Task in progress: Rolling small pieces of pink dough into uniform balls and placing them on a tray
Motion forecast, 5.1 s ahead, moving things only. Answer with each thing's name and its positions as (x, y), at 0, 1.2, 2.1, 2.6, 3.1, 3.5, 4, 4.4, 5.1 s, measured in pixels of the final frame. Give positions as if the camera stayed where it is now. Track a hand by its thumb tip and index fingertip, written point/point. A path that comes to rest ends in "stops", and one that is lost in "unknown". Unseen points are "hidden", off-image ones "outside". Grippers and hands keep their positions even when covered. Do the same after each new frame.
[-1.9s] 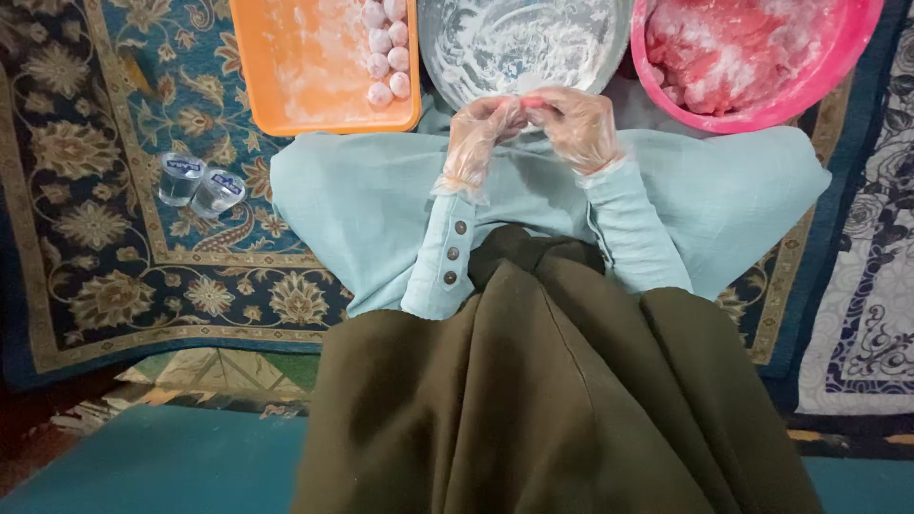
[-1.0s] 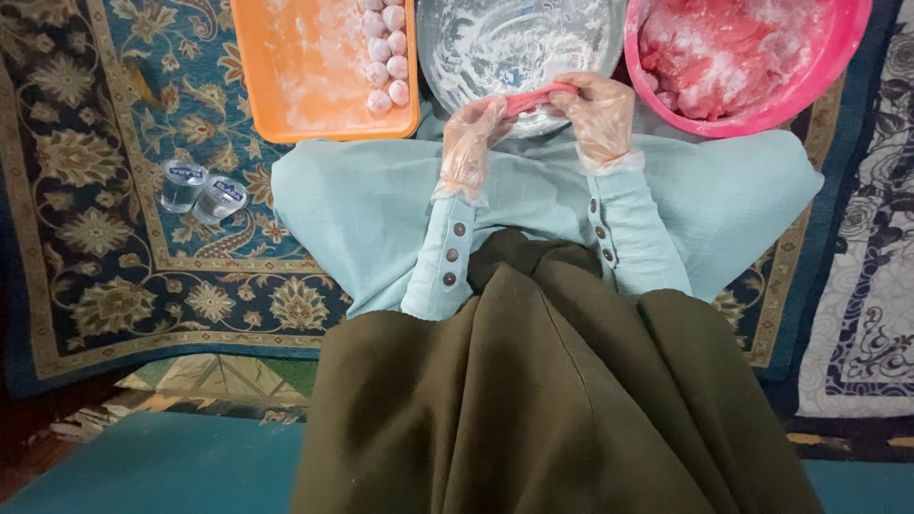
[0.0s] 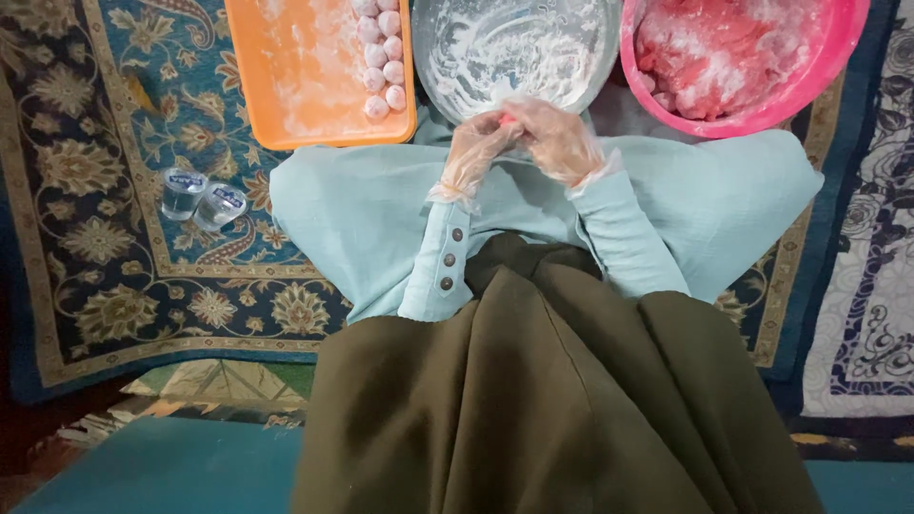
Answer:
small piece of pink dough: (510, 121) (525, 110) (517, 96) (515, 110) (516, 120) (525, 113) (528, 107) (533, 101) (507, 86)
left hand: (521, 125)/(520, 116) (507, 112)/(507, 109) (534, 116)/(518, 87) (517, 114)/(519, 101) (527, 125)/(527, 120) (520, 113)/(523, 111) (507, 106)/(512, 105) (498, 103)/(501, 102) (516, 97)/(509, 75)
right hand: (513, 136)/(504, 106) (554, 99)/(552, 95) (541, 129)/(534, 86) (520, 128)/(516, 96) (517, 135)/(516, 107) (532, 117)/(536, 103) (551, 101)/(552, 92) (563, 93)/(568, 83) (531, 122)/(519, 85)

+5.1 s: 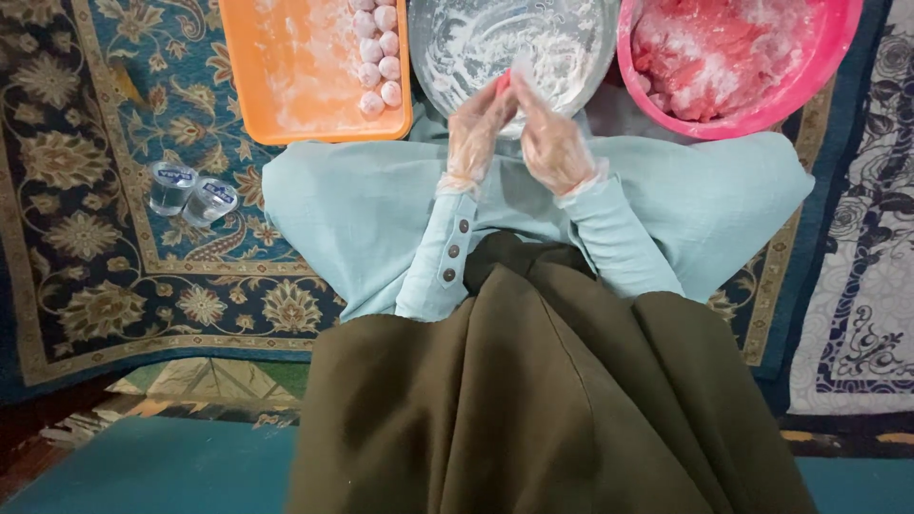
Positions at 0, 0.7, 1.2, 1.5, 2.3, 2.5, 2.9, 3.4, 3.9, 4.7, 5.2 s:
small piece of pink dough: (504, 83) (516, 106) (524, 102) (527, 98) (510, 72) (501, 73) (512, 95) (517, 95) (530, 90) (539, 79) (510, 75)
left hand: (514, 93)/(507, 71) (515, 108)/(518, 102) (510, 103)/(511, 97) (503, 100)/(503, 95) (485, 90)/(489, 70) (514, 94)/(505, 60) (523, 105)/(529, 92) (512, 97)/(514, 92) (506, 94)/(507, 87) (509, 93)/(508, 82) (512, 92)/(510, 71)
right hand: (528, 119)/(517, 82) (519, 115)/(518, 97) (541, 103)/(537, 96) (551, 97)/(551, 86) (541, 102)/(539, 62) (520, 128)/(517, 76) (505, 119)/(510, 72) (528, 103)/(533, 82) (554, 89)/(560, 68) (579, 73)/(575, 57) (537, 122)/(523, 71)

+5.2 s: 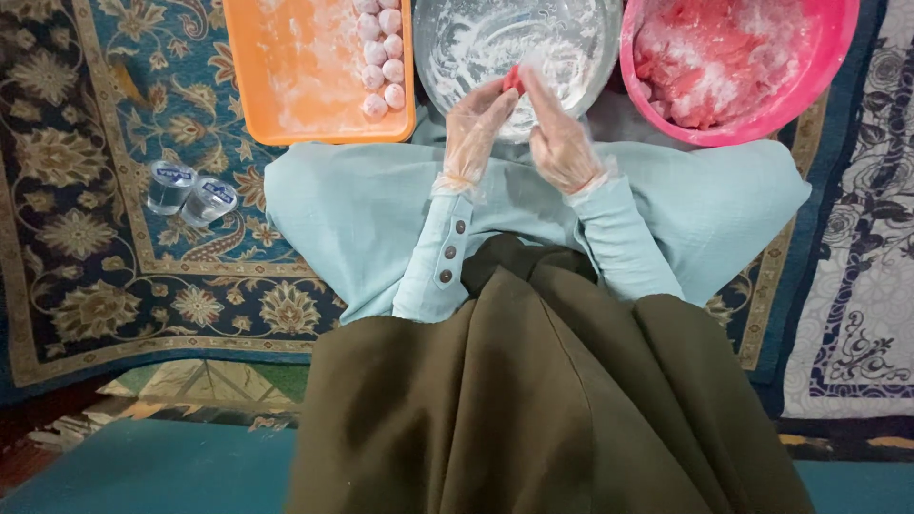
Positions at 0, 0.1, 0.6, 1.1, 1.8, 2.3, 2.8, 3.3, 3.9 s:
small piece of pink dough: (513, 80) (511, 84) (520, 107) (534, 104) (543, 96) (536, 91) (511, 87) (518, 104) (525, 100)
left hand: (515, 97)/(512, 76) (517, 98)/(508, 83) (526, 108)/(535, 100) (520, 99)/(523, 99) (511, 95)/(515, 95) (502, 92)/(517, 90) (516, 98)/(510, 78) (525, 113)/(524, 79) (522, 103)/(526, 99)
right hand: (539, 127)/(526, 76) (540, 110)/(535, 75) (521, 126)/(525, 90) (545, 100)/(546, 91) (572, 86)/(574, 78) (569, 84)/(565, 66) (536, 129)/(524, 83) (516, 123)/(517, 81) (533, 106)/(534, 93)

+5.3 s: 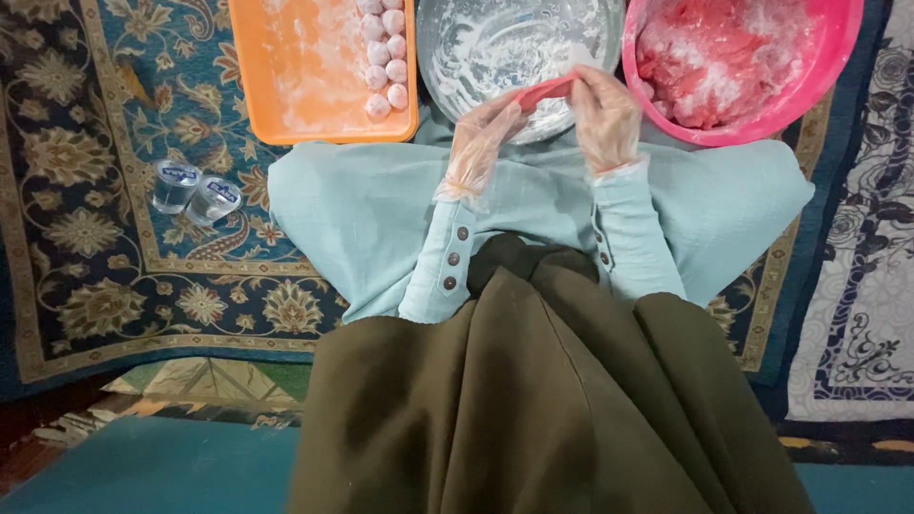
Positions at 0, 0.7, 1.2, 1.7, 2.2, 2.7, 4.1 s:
small piece of pink dough: (544, 91) (518, 96) (526, 113) (535, 109) (540, 99) (545, 93) (531, 106)
left hand: (518, 106)/(522, 90) (516, 104)/(516, 84) (522, 113)/(525, 105) (520, 105)/(522, 104) (512, 98)/(512, 95) (502, 93)/(505, 91) (523, 105)/(529, 106)
right hand: (579, 82)/(573, 68) (541, 111)/(544, 70) (525, 119)/(522, 102) (543, 103)/(540, 99) (566, 91)/(571, 86) (579, 84)/(582, 76) (527, 119)/(529, 97)

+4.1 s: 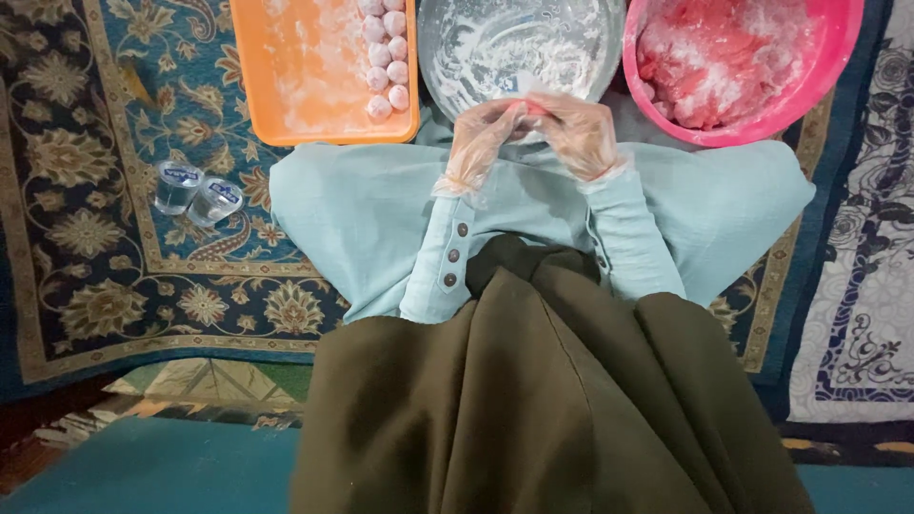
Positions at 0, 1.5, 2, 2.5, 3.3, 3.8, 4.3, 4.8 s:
small piece of pink dough: (530, 107) (549, 84) (519, 81) (530, 103) (540, 99) (547, 91) (530, 77) (531, 95)
left hand: (522, 105)/(529, 106) (511, 91)/(523, 79) (526, 101)/(519, 69) (536, 114)/(534, 88) (517, 94)/(520, 93) (509, 90)/(513, 87) (514, 96)/(519, 71) (525, 98)/(525, 86)
right hand: (527, 119)/(528, 98) (594, 75)/(589, 63) (539, 118)/(547, 140) (532, 115)/(532, 85) (561, 95)/(564, 87) (583, 77)/(583, 72) (547, 110)/(550, 60) (522, 119)/(562, 57)

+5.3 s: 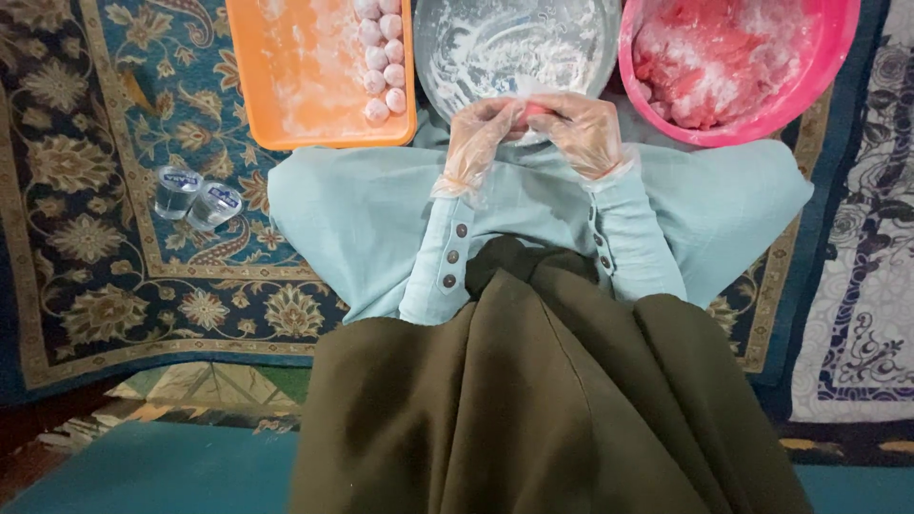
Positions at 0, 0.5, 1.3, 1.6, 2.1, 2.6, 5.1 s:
small piece of pink dough: (531, 113) (536, 104) (528, 85) (514, 74) (527, 98) (537, 100) hidden
left hand: (519, 104)/(523, 105) (510, 99)/(516, 97) (504, 102)/(521, 89) (506, 89)/(516, 69) (526, 117)/(528, 89) (525, 107)/(531, 101) (533, 122)/(509, 84)
right hand: (531, 116)/(528, 104) (558, 96)/(559, 86) (560, 88)/(555, 57) (530, 119)/(522, 83) (518, 111)/(532, 63) (553, 91)/(552, 81) (492, 89)/(501, 20)

